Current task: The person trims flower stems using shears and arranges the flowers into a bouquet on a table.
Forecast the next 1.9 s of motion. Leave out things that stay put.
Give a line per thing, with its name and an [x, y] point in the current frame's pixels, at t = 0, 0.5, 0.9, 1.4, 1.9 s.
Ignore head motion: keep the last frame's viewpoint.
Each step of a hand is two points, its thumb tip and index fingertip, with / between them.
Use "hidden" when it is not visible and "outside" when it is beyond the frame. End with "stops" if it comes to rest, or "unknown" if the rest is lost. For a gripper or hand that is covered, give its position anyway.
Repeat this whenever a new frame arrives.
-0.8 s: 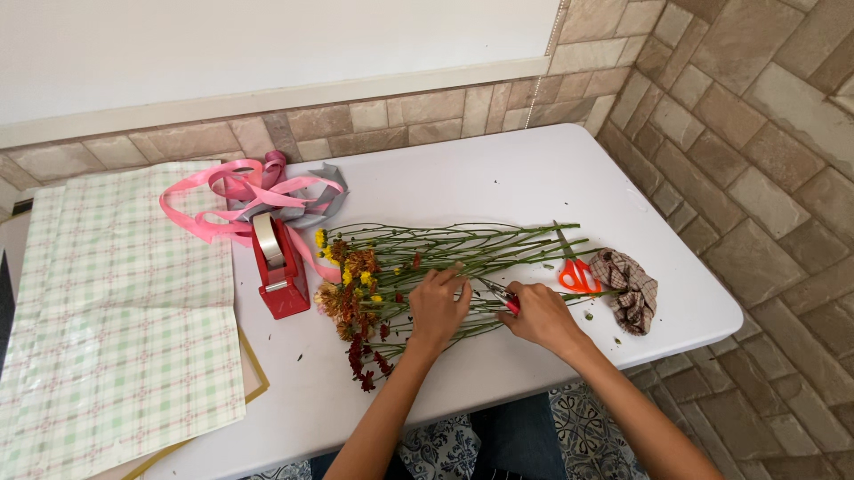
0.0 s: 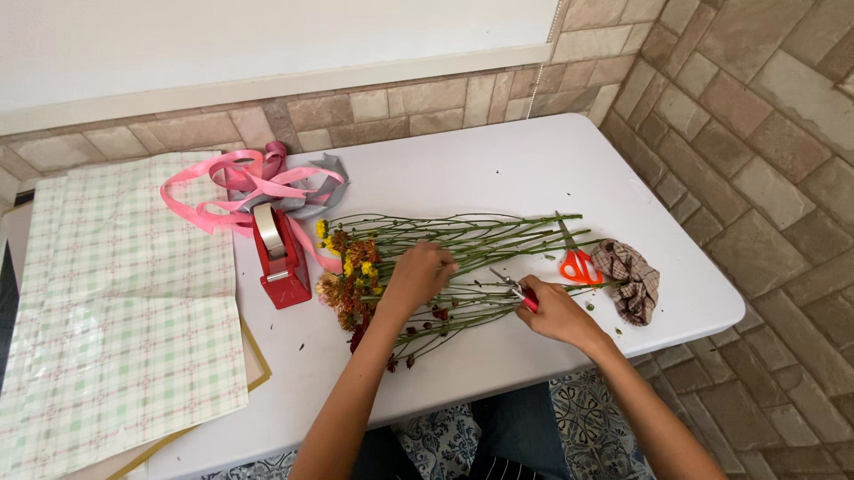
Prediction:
red-handled pruning shears: [520, 293] [524, 289] [510, 297] [510, 287] [536, 260]
long flower stem with orange blooms: [483, 295] [483, 295] [483, 295] [483, 295] [506, 271]
left hand: [449, 262]/[449, 259] [465, 262]/[462, 259] [443, 261]/[439, 259] [397, 290]/[395, 278] [380, 252]/[384, 247]
right hand: [521, 314]/[519, 296] [525, 306]/[513, 280] [514, 313]/[504, 288] [510, 303]/[507, 272] [530, 277]/[533, 241]

